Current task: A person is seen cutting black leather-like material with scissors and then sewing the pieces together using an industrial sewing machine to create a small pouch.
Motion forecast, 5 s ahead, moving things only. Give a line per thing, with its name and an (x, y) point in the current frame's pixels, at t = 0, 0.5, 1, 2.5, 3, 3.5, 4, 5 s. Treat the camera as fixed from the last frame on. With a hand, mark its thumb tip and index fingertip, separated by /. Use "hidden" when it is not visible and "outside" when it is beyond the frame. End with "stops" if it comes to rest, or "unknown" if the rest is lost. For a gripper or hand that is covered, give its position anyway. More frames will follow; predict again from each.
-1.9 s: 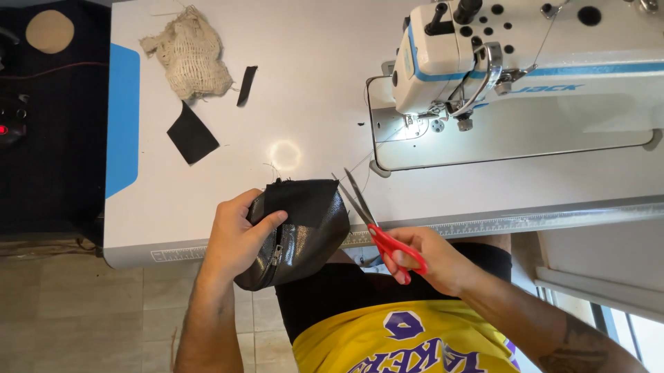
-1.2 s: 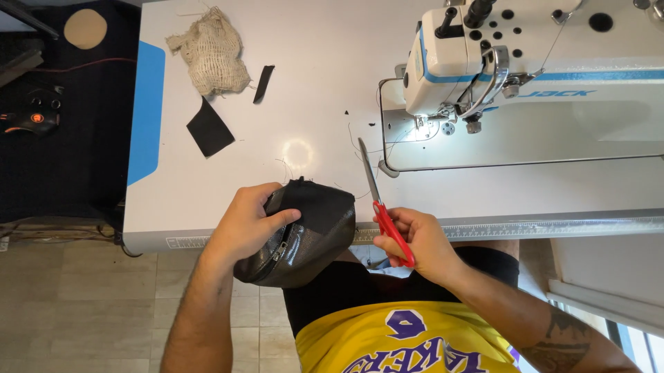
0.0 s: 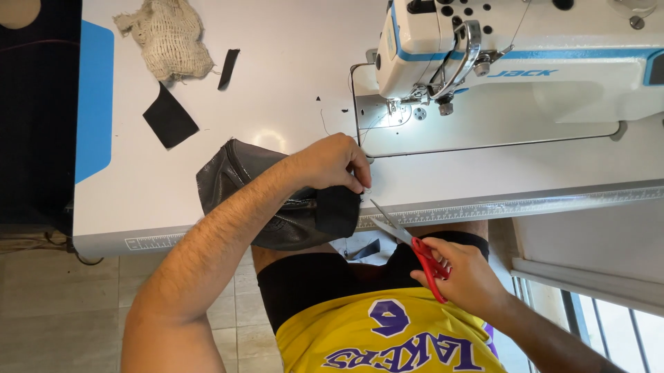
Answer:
red-handled scissors: (416, 245) (412, 212) (398, 204) (536, 153) (542, 123) stops
black leather zippered pouch: (280, 197) (278, 196) (279, 196) (281, 201) (288, 194) (303, 194) (332, 181) (337, 165)
left hand: (361, 193)/(367, 189) (374, 166)/(375, 160) (376, 160)/(376, 154) (305, 197)/(321, 170) (297, 173)/(309, 178) (326, 173)/(324, 178) (369, 159)/(376, 148) (396, 185)/(389, 139)
right hand: (413, 279)/(422, 240) (410, 240)/(422, 211) (398, 228)/(407, 198) (534, 190)/(556, 147) (498, 150)/(508, 137) (359, 207)/(343, 205) (406, 189)/(409, 186) (422, 184)/(415, 173)

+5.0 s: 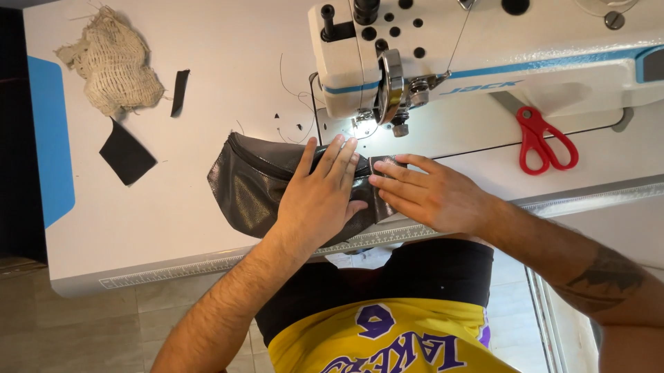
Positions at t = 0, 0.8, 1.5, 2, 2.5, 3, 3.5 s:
black leather zippered pouch: (299, 190) (292, 165) (285, 149) (287, 152) stops
left hand: (366, 203)/(355, 155) (361, 174)/(344, 133) (355, 158)/(336, 121) (356, 160)/(337, 122) (353, 162)/(342, 133) (351, 173)/(355, 135) (358, 170)/(362, 137)
right hand: (391, 205)/(383, 193) (376, 187)/(364, 170) (377, 167)/(361, 154) (376, 169)/(361, 156) (373, 183)/(359, 171) (378, 184)/(365, 173) (371, 179)/(365, 152)

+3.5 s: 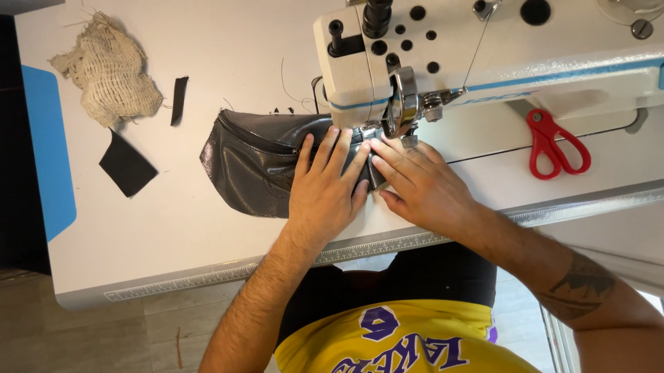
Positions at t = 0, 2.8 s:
left hand: (364, 179)/(368, 145) (366, 185)/(371, 161)
right hand: (378, 188)/(372, 161) (431, 186)/(428, 172)

